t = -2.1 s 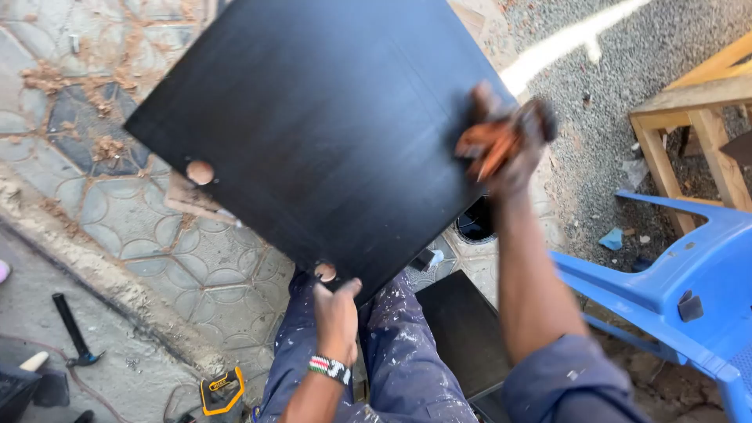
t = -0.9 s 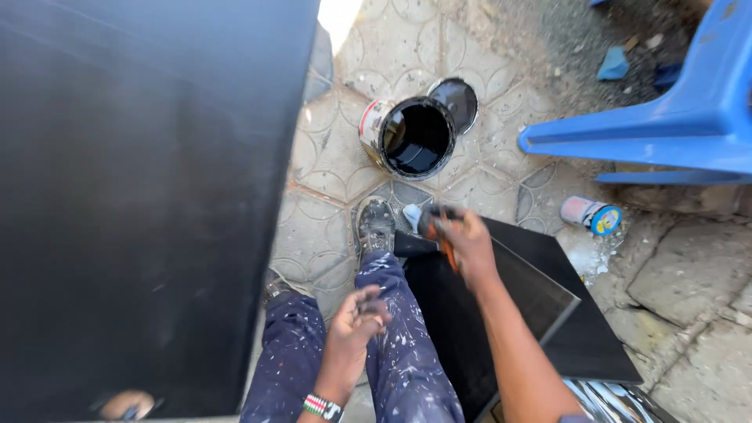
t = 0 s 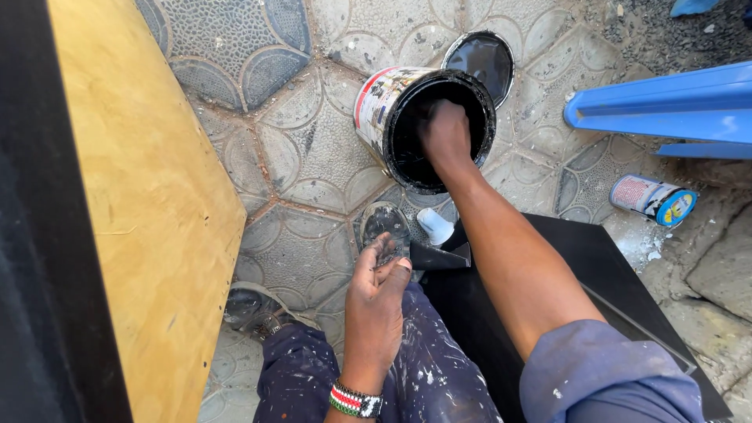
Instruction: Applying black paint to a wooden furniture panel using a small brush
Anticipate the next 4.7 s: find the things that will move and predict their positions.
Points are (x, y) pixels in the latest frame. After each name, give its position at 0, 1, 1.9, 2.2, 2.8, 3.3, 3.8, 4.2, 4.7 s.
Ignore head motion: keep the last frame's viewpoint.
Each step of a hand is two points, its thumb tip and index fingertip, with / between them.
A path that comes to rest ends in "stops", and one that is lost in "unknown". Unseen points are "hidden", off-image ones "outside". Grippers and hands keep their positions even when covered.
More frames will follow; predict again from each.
orange cloth pad with black painted tip: (425, 118) (416, 161) (392, 154) (389, 171) (344, 215) (153, 112) (225, 244) outside (225, 310)
left hand: (404, 265)/(386, 236) (413, 248)/(403, 236) (384, 289)/(384, 268) (323, 349)/(316, 347) (179, 106)/(112, 125) outside outside outside outside
right hand: (428, 123)/(431, 122) (420, 150)/(418, 142) (395, 135)/(409, 118) (393, 139)/(376, 148) (363, 195)/(331, 152) (150, 83)/(149, 71) (242, 228)/(252, 222) outside (220, 320)/(245, 304)

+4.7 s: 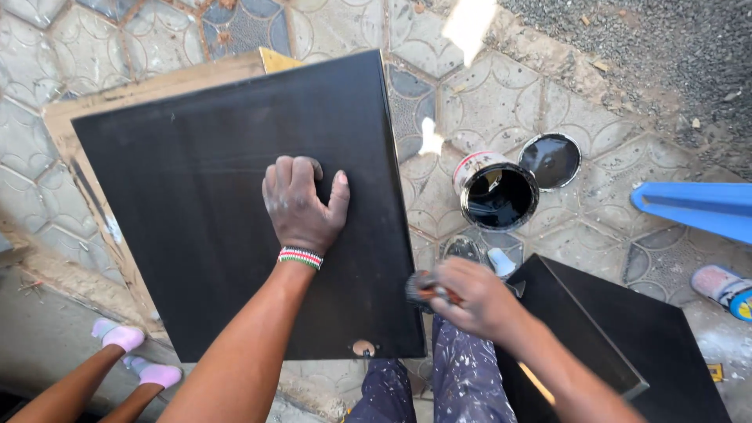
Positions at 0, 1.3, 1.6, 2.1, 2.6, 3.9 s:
orange cloth pad with black painted tip: (428, 290) (435, 322) (418, 222) (427, 265) outside (440, 320)
left hand: (345, 173)/(318, 181) (369, 192)/(337, 166) (363, 195)/(332, 171) (352, 192)/(302, 158) (343, 206)/(293, 170) (358, 177)/(316, 147)
right hand: (428, 293)/(433, 291) (436, 320)/(436, 313) (420, 218)/(420, 212) (426, 271)/(426, 268) outside (431, 304)/(411, 299)

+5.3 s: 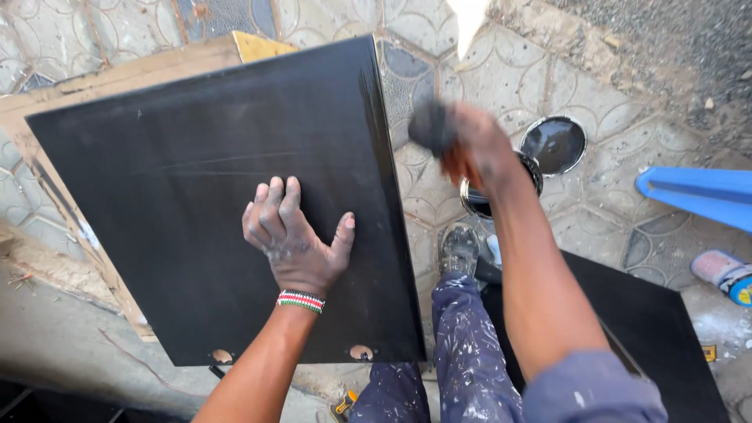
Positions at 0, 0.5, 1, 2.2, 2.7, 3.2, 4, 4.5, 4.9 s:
black wooden panel with two hinge holes: (235, 217) (235, 217) (235, 217) (235, 217) (235, 217) (274, 227) (358, 285) stops
orange cloth pad with black painted tip: (441, 139) (418, 197) (445, 355) (424, 10) (501, 321) (421, 395) (536, 258) (511, 203) (506, 205)
left hand: (353, 214)/(292, 181) (350, 211)/(294, 176) (350, 204)/(309, 181) (371, 226)/(314, 192) (352, 239)/(339, 221) (293, 331)/(306, 321) (424, 298)/(443, 292) (492, 310)/(481, 276) (484, 305)/(472, 279)
right hand: (446, 104)/(431, 128) (395, 182)/(389, 193) (437, 344)/(425, 345) outside (506, 309)/(498, 293) (431, 388)/(419, 344) (553, 245)/(546, 236) (521, 199)/(523, 188) (517, 195)/(514, 197)

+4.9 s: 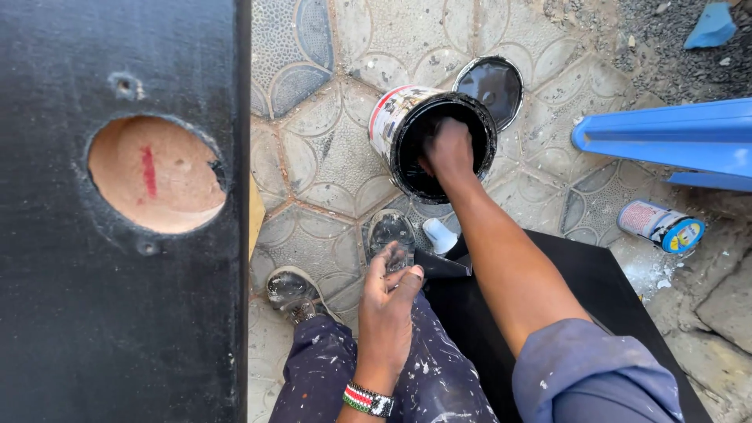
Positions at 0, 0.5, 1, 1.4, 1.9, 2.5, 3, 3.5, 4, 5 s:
orange cloth pad with black painted tip: (425, 153) (420, 171) (419, 166) (421, 167) (428, 206) (297, 109) (285, 183) outside outside (328, 346)
left hand: (417, 274)/(396, 244) (402, 259)/(389, 240) (406, 244)/(390, 234) (418, 235)/(404, 222) (322, 255)/(290, 269) (77, 65)/(61, 158) (76, 61)/(55, 136) (72, 69)/(46, 154) (110, 80)/(76, 148) (117, 68)/(71, 149)
right hand: (437, 138)/(433, 142) (427, 161)/(417, 150) (421, 150)/(421, 157) (421, 151)/(427, 166) (440, 186)/(416, 148) (294, 90)/(290, 98) (295, 184)/(306, 190) outside outside (332, 361)/(325, 341)

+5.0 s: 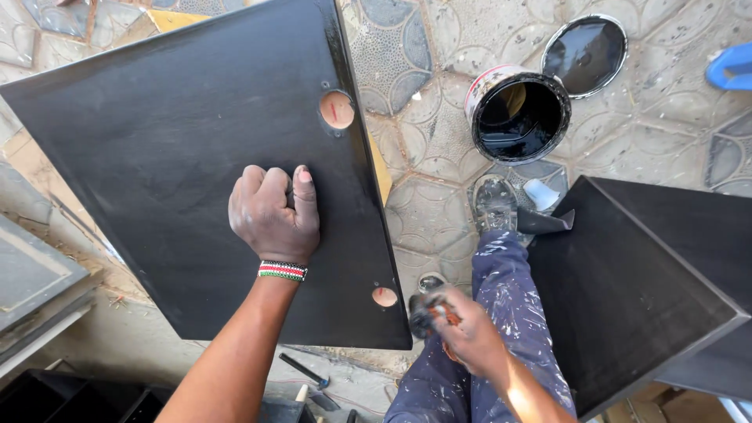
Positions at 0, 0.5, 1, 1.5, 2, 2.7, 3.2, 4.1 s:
orange cloth pad with black painted tip: (430, 315) outside (417, 298) (385, 207) (429, 329) (381, 186) outside (417, 311)
left hand: (305, 166)/(289, 205) (307, 163)/(284, 205) (308, 164)/(286, 204) (289, 166)/(274, 205) (295, 163)/(279, 201) (292, 169)/(268, 207) (294, 159)/(270, 191) (299, 139)/(280, 183)
right hand: (433, 325)/(428, 311) outside (414, 306)/(418, 298) (389, 206)/(392, 199) (427, 321)/(411, 306) (381, 191)/(378, 192) outside (425, 311)/(424, 308)

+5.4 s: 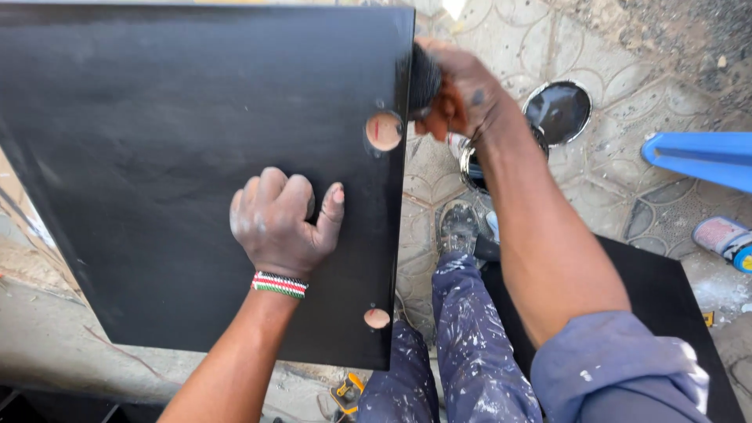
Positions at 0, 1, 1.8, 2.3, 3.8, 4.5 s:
black wooden panel with two hinge holes: (217, 188) (217, 188) (317, 200) (246, 276) (345, 250) (345, 250)
orange cloth pad with black painted tip: (428, 92) (444, 381) (441, 358) (461, 317) (514, 186) (508, 199)
left hand: (336, 181)/(301, 215) (347, 351)/(356, 377) (298, 302)/(295, 282) (384, 354)/(373, 348) (503, 265)/(484, 245) (495, 265)/(481, 246)
right hand: (410, 51)/(392, 73) (438, 369)/(422, 348) (452, 339)/(431, 332) (471, 292)/(445, 312) (523, 177)/(518, 178) (514, 191)/(506, 181)

